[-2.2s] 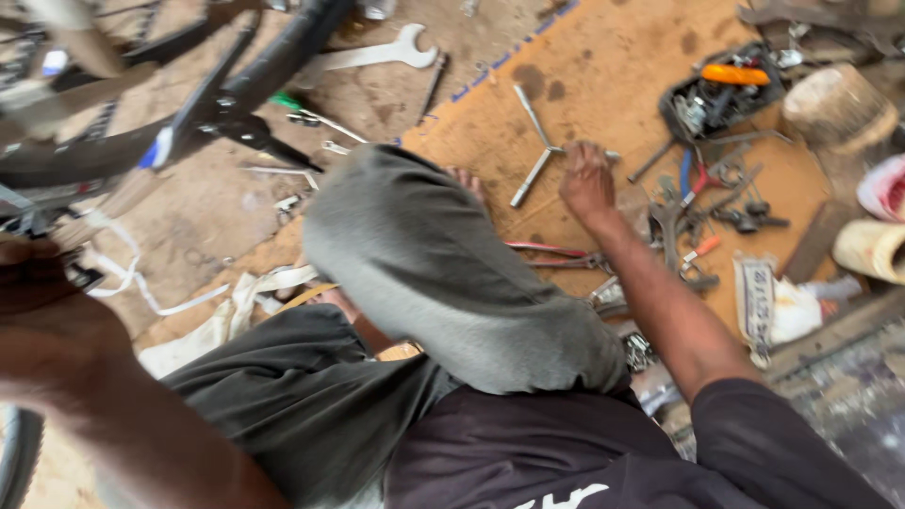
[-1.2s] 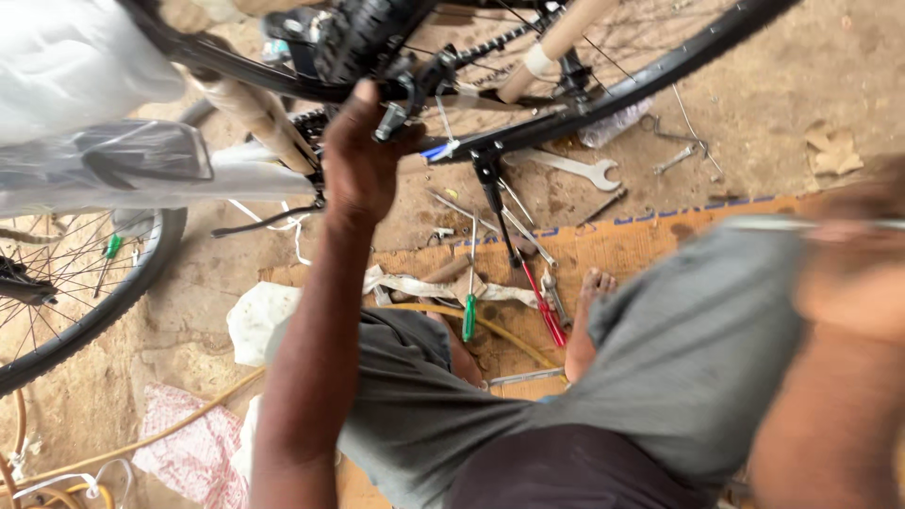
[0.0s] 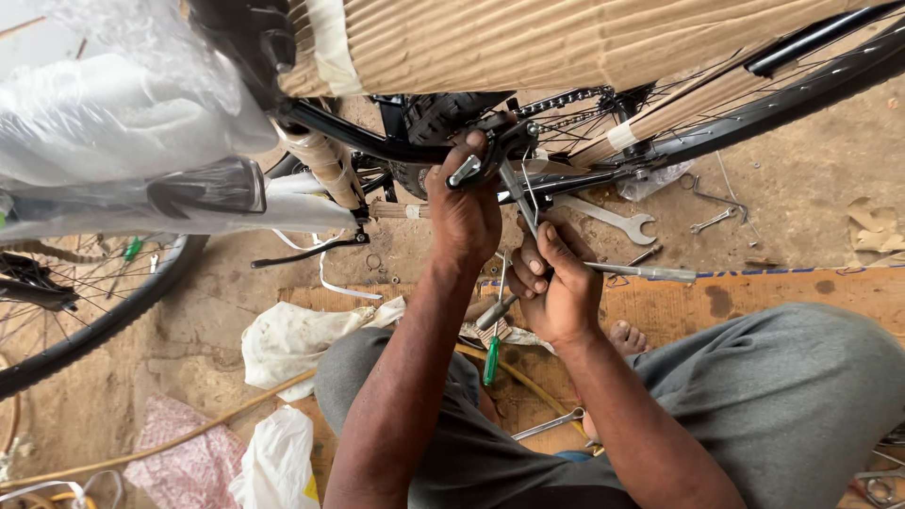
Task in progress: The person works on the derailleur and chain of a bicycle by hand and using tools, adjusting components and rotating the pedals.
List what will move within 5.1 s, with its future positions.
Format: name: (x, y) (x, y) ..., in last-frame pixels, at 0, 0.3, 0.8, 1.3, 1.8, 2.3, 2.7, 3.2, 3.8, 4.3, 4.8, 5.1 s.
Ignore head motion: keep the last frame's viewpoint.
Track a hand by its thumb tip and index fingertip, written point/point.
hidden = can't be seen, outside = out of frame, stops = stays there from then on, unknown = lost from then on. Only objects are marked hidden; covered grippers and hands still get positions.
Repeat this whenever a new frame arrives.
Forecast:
black bicycle brake caliper: (488, 151) (502, 148) (498, 144) (494, 149) (500, 138) (517, 139) (515, 143) (487, 128) (496, 145) (493, 138) (500, 134) (491, 150)
left hand: (473, 137)/(489, 125) (480, 141)/(484, 138) (456, 142)/(487, 108) (465, 129)/(492, 107) (438, 168)/(431, 162) (530, 154)/(509, 113) (528, 159)/(511, 113) (451, 157)/(471, 147) (479, 139)/(518, 107) (472, 139)/(502, 126) (476, 136)/(506, 124) (448, 179)/(466, 170)
right hand: (554, 227)/(532, 229) (527, 241)/(535, 224) (522, 231)/(531, 215) (520, 239)/(529, 219) (526, 235)/(534, 208) (527, 227)/(535, 205) (543, 221)/(554, 200) (536, 225)/(546, 202) (539, 243)/(550, 219) (543, 238)/(544, 223) (561, 237)/(541, 230) (559, 241)/(546, 230)

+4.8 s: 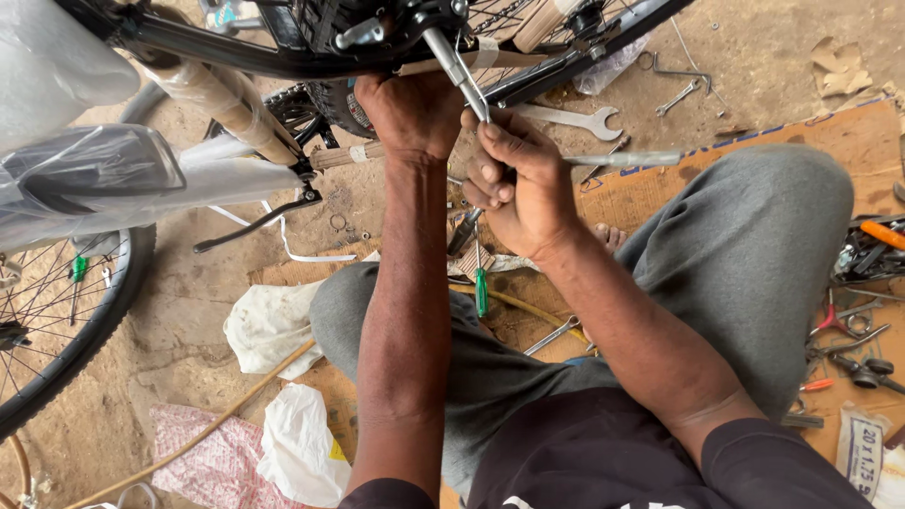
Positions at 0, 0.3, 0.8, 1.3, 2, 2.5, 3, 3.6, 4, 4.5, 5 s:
Y-shaped metal socket wrench: (502, 153) (500, 159) (490, 202) (494, 233) (510, 217) stops
black bicycle brake caliper: (403, 25) (400, 49) (377, 68) (353, 41) (327, 35) (351, 26) (361, 30) (369, 18) (365, 19) (360, 20) (343, 23)
bicycle rear wheel: (573, 11) (573, 11) (573, 11) (573, 11) (573, 11) outside outside outside outside outside outside
left hand: (378, 34)/(405, 10) (359, 95)/(379, 81) (374, 129)/(351, 92) (350, 73)/(314, 65) (318, 56)/(300, 68) (319, 56)/(301, 37) (330, 62)/(308, 38) (324, 49)/(305, 30) (318, 47)/(298, 27) (311, 28)/(288, 10) (300, 24)/(283, 6)
right hand: (494, 127)/(471, 125) (496, 135)/(481, 128) (470, 184)/(467, 188) (471, 230)/(478, 232) (590, 72)/(594, 68) outside outside outside outside outside outside

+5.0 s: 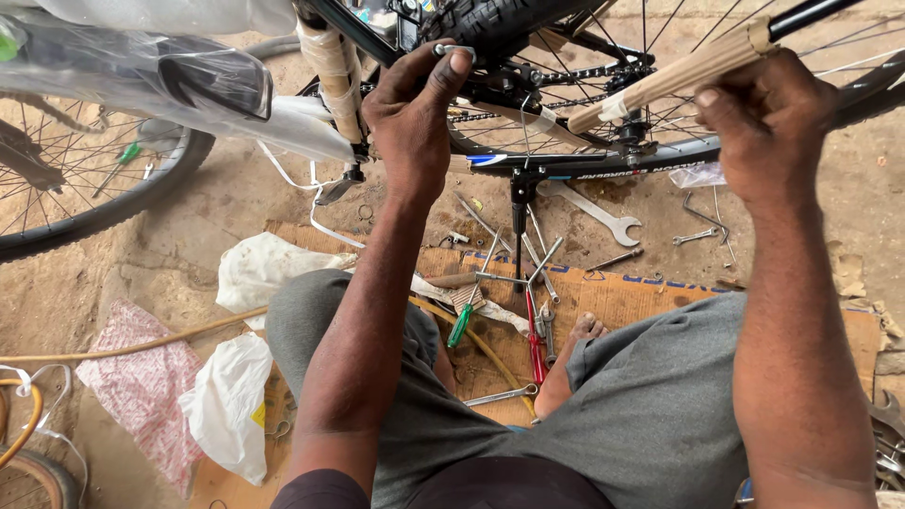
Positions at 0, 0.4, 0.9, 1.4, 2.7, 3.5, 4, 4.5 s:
black bicycle brake caliper: (488, 78) (497, 77) (503, 79) (513, 74) (509, 77) (496, 82) (495, 76) (500, 83)
bicycle rear wheel: (629, 92) (633, 85) (641, 89) (694, 59) (644, 92) (635, 93) (636, 83) (644, 72)
left hand: (459, 67)/(449, 46) (468, 81)/(460, 64) (472, 80)/(464, 64) (473, 76)/(464, 60) (471, 74)/(462, 60) (466, 80)/(452, 65) (460, 95)/(451, 98) (424, 94)/(444, 101)
right hand: (712, 84)/(724, 88) outside/(894, 62) outside (743, 56)/(749, 19) (895, 76)/outside (842, 72)/(900, 51) (836, 72)/outside (870, 66)/outside

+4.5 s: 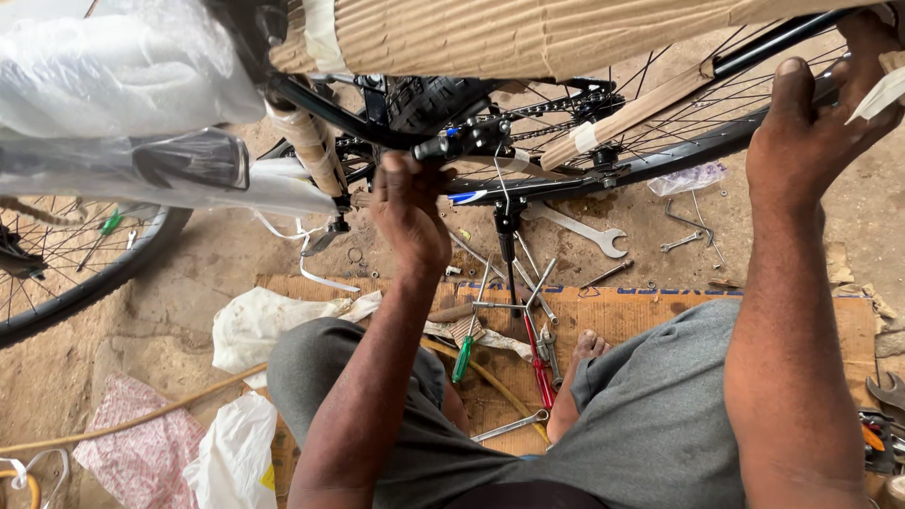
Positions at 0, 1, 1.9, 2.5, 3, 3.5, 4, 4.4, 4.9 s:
Y-shaped metal socket wrench: (526, 307) (526, 307) (522, 303) (544, 309) (495, 238) (502, 234) (513, 225) (515, 208) (524, 212)
black bicycle brake caliper: (464, 139) (481, 176) (467, 137) (467, 137) (467, 137) (467, 137) (455, 142) (452, 155) (454, 153)
left hand: (394, 158)/(413, 162) (483, 200)/(464, 184) (440, 152)/(419, 158) (438, 155)/(416, 160) (444, 155)/(424, 160) (445, 155)/(426, 160) (428, 146)/(450, 137) (435, 140)/(450, 146) (440, 138)/(455, 140)
right hand: (798, 85)/(837, 37) (600, 302)/(587, 290) (519, 310)/(519, 292) (536, 318)/(533, 300) (501, 239)/(510, 209) (507, 229)/(517, 204) (491, 227)/(505, 197) stops

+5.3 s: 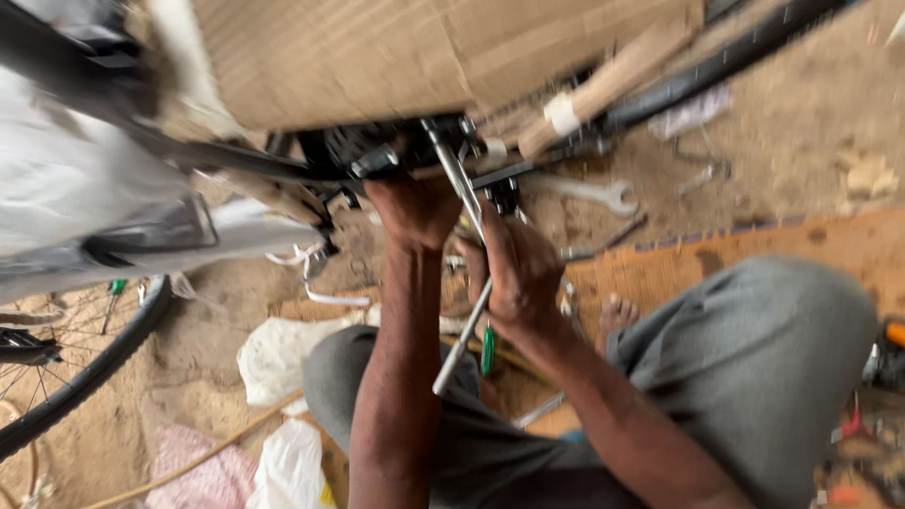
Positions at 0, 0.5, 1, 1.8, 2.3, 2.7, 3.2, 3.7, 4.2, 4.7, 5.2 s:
Y-shaped metal socket wrench: (492, 254) (502, 261) (505, 259) (504, 257) (492, 259) (496, 245) (485, 235) (512, 219) (511, 236) (498, 251) (494, 252)
black bicycle brake caliper: (407, 148) (426, 138) (428, 131) (425, 132) (423, 137) (418, 130) (408, 134) (428, 170) (415, 157) (399, 146) (409, 142)
left hand: (394, 136)/(420, 116) (411, 132)/(442, 96) (405, 132)/(433, 106) (407, 130)/(434, 95) (401, 130)/(430, 98) (387, 122)/(420, 89) (391, 135)/(415, 109) (434, 203)/(386, 184) (409, 180)/(385, 166) (377, 157)/(343, 159) (372, 174)/(352, 158)
right hand: (468, 235)/(486, 195) (475, 234)/(500, 191) (477, 237)/(502, 191) (477, 229)/(494, 187) (465, 231)/(477, 190) (471, 223)/(470, 196) (462, 226)/(463, 197) (505, 217)/(497, 190) (500, 230)/(497, 200) (486, 241)/(485, 216) (475, 240)/(476, 213)

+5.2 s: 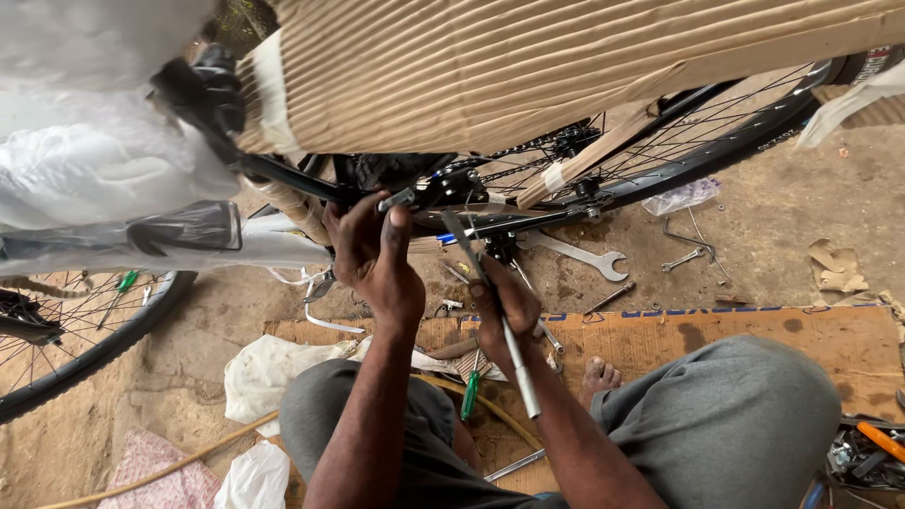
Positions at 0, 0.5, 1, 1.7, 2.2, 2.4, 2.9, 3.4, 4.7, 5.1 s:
Y-shaped metal socket wrench: (492, 293) (493, 285) (505, 284) (510, 276) (511, 281) (512, 281) (523, 281) (506, 286) (508, 345) (525, 325)
left hand: (397, 212)/(382, 197) (394, 213)/(379, 197) (421, 221)/(411, 198) (423, 222)/(413, 195) (424, 224)/(414, 203) (419, 223)/(411, 206) (415, 225)/(412, 213) (418, 236)/(407, 210) (388, 215)/(372, 198) (377, 210)/(372, 215)
right hand: (476, 280)/(480, 256) (478, 278)/(483, 254) (490, 278)/(491, 256) (497, 275)/(496, 241) (500, 275)/(497, 240) (502, 275)/(501, 236) (498, 281)/(499, 233) (494, 297)/(496, 250) (499, 360)/(482, 350) (518, 349)/(507, 341)

